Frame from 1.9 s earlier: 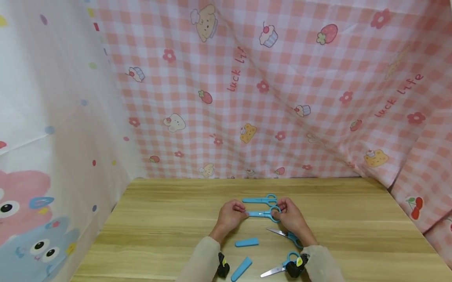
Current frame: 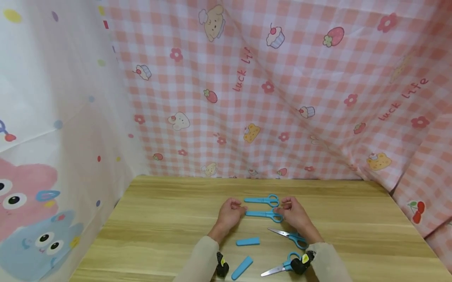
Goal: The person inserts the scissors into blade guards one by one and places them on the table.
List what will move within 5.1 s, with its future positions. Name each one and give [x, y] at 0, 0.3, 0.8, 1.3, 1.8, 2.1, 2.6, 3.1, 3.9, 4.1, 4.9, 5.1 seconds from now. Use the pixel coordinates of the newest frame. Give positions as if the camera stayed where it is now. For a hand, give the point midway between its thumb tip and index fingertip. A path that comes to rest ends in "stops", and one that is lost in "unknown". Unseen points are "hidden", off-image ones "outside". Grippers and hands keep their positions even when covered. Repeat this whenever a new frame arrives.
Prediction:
left hand: [243, 203] [241, 204] [239, 209] [239, 217] [243, 228] [245, 231] [247, 232] stops
right hand: [275, 203] [277, 203] [284, 209] [286, 215] [293, 224] [293, 227] [294, 228] [293, 230] [293, 232] [293, 233] [296, 236] [297, 237]

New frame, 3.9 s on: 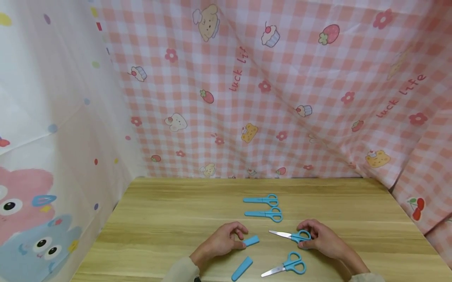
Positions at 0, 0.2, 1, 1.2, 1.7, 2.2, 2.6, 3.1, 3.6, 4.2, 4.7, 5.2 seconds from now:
blue-handled scissors: [292, 237] [292, 237] [295, 238] [295, 238] [297, 238] [297, 237] [298, 235] [297, 232] [299, 228] [296, 229] [292, 226] [291, 225]
blue blade guard: [249, 241] [249, 241] [248, 242] [249, 242] [249, 243] [249, 240] [248, 237] [245, 236] [243, 236] [242, 235] [240, 232] [239, 226]
left hand: [245, 235] [245, 235] [245, 236] [245, 236] [246, 237] [246, 238] [246, 235] [245, 234] [243, 230] [247, 233] [241, 230] [241, 224]
right hand: [293, 232] [293, 233] [295, 236] [297, 237] [298, 237] [298, 235] [298, 232] [297, 229] [298, 225] [295, 226] [289, 223] [287, 222]

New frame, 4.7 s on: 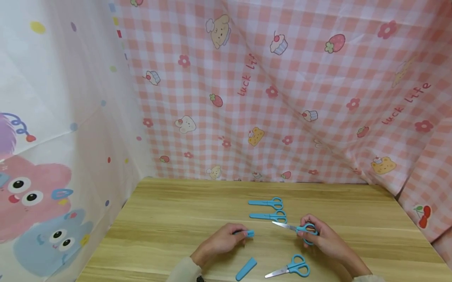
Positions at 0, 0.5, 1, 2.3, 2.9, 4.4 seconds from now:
blue-handled scissors: [297, 229] [295, 228] [295, 227] [292, 226] [290, 228] [286, 230]
blue blade guard: [244, 233] [244, 228] [246, 228] [248, 224] [251, 225] [254, 227]
left hand: [246, 231] [246, 225] [247, 224] [249, 220] [251, 220] [254, 222]
right hand: [294, 226] [292, 224] [293, 224] [288, 222] [287, 223] [283, 225]

